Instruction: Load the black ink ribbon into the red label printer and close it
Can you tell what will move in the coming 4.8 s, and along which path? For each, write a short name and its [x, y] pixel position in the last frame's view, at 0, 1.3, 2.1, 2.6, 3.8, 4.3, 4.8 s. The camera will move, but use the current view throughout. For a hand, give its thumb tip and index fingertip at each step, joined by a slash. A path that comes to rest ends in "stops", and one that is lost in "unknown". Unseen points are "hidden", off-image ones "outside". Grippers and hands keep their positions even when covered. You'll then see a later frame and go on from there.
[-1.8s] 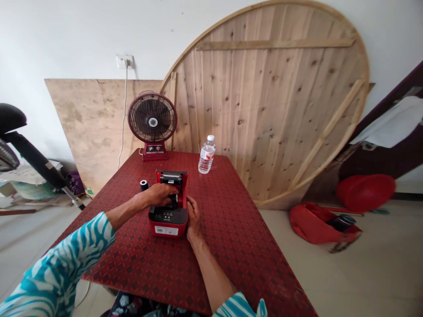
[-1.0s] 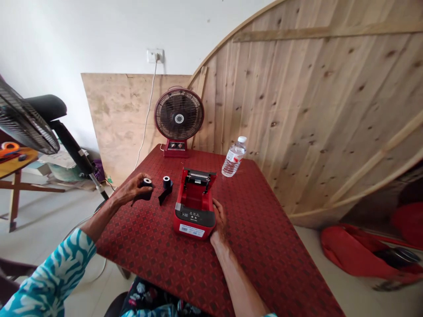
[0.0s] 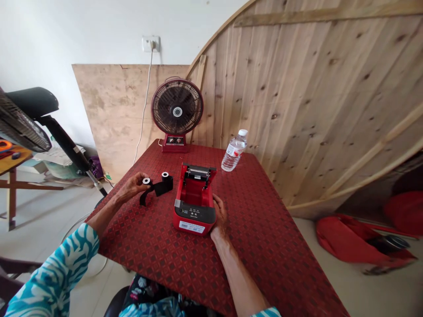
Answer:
black ink ribbon roll: [166, 180] [166, 180] [163, 190] [195, 193] [198, 197] stops
left hand: [151, 187]/[148, 180] [161, 180]/[164, 173] [166, 177]/[175, 174] [196, 196]/[200, 190] [193, 206]/[192, 208] [190, 220]/[192, 220] [188, 223]/[192, 222]
right hand: [213, 200]/[211, 195] [213, 200]/[210, 195] [212, 199]/[209, 193] [212, 198]/[208, 191] [212, 199]/[208, 192] [213, 199]/[209, 192] [222, 173]/[209, 177]

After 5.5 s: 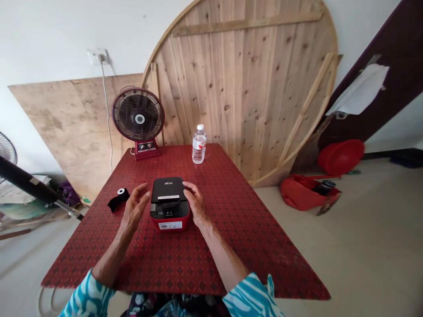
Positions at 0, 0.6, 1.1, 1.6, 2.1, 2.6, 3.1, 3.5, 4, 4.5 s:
black ink ribbon roll: [169, 199] [169, 199] [169, 199] [169, 199] [169, 199] [170, 199] [168, 196] [137, 182] [144, 185] [144, 185]
left hand: [149, 194]/[148, 186] [154, 196]/[154, 186] [154, 206]/[155, 188] [155, 207]/[154, 189] [154, 207]/[156, 191] [170, 197]/[175, 197] [168, 203]/[175, 197] [136, 184]/[137, 175] [142, 185]/[140, 179] [124, 201]/[127, 196]
right hand: [184, 190]/[183, 183] [188, 192]/[184, 185] [189, 194]/[185, 189] [190, 195]/[186, 189] [189, 195]/[186, 190] [189, 196]/[186, 191] [188, 195]/[184, 190] [189, 195]/[186, 190] stops

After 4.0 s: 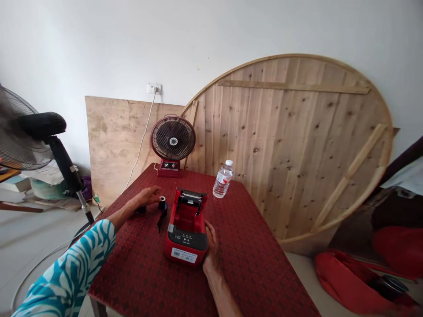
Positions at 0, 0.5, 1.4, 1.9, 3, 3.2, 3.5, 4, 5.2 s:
black ink ribbon roll: [141, 209] [141, 205] [194, 219] [190, 225] [183, 218] [186, 221] [188, 222] [191, 223] hidden
left hand: [160, 198]/[160, 192] [141, 208]/[144, 205] [194, 221]/[199, 216] [187, 218]/[197, 211] [184, 220]/[191, 218] [190, 214]/[191, 214] [186, 227]/[187, 227] [191, 222]/[189, 227] [184, 245]/[191, 248]
right hand: [206, 227]/[203, 221] [206, 226]/[204, 221] [204, 224]/[200, 217] [203, 223]/[199, 216] [205, 224]/[201, 217] [205, 224]/[200, 217] [205, 225]/[201, 217] [205, 225]/[201, 217] [206, 210]/[201, 211]

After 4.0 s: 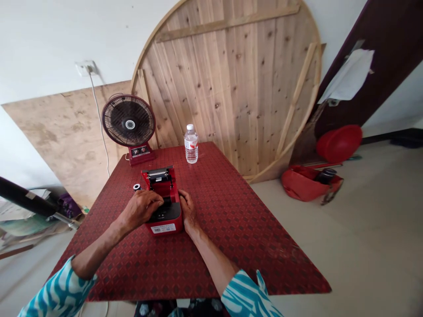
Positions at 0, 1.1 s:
left hand: [162, 201]/[163, 205] [160, 224]/[167, 223]
right hand: [181, 196]/[177, 191] [177, 183]/[173, 186]

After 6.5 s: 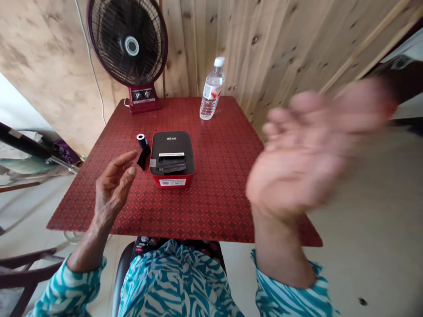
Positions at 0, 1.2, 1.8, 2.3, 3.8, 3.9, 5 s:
black ink ribbon roll: hidden hidden hidden hidden [170, 153] [172, 152] [128, 148]
left hand: [136, 168]/[134, 154] [166, 173]/[173, 174] [145, 154]/[147, 147] [154, 161]/[154, 152] [170, 154]/[175, 152] [171, 154]/[177, 151] [136, 142]/[140, 136]
right hand: [280, 130]/[268, 108] [195, 154]/[187, 150] [196, 152]/[190, 149] [195, 155]/[189, 151] stops

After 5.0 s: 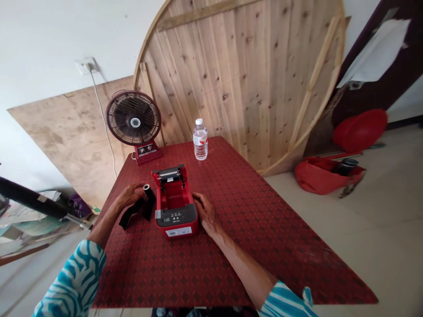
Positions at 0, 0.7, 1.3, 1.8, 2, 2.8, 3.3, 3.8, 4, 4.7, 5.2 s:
black ink ribbon roll: [148, 193] [167, 198] [173, 198] [176, 200] [177, 200] hidden hidden hidden hidden [175, 202] [175, 201]
left hand: [144, 192]/[147, 186] [167, 200]/[168, 189] [178, 200]/[181, 197] [172, 212]/[174, 211] [173, 218]/[176, 219] [174, 231]/[180, 226] [163, 221]/[162, 206] [157, 211]/[156, 199] [158, 211]/[157, 197] [159, 212]/[160, 196] [174, 199]/[180, 197]
right hand: [195, 199]/[189, 195] [195, 200]/[189, 195] [195, 201]/[189, 195] [195, 200]/[189, 195] [195, 201]/[189, 196] [189, 183]/[183, 186] [191, 196]/[188, 186] [197, 197]/[191, 190] stops

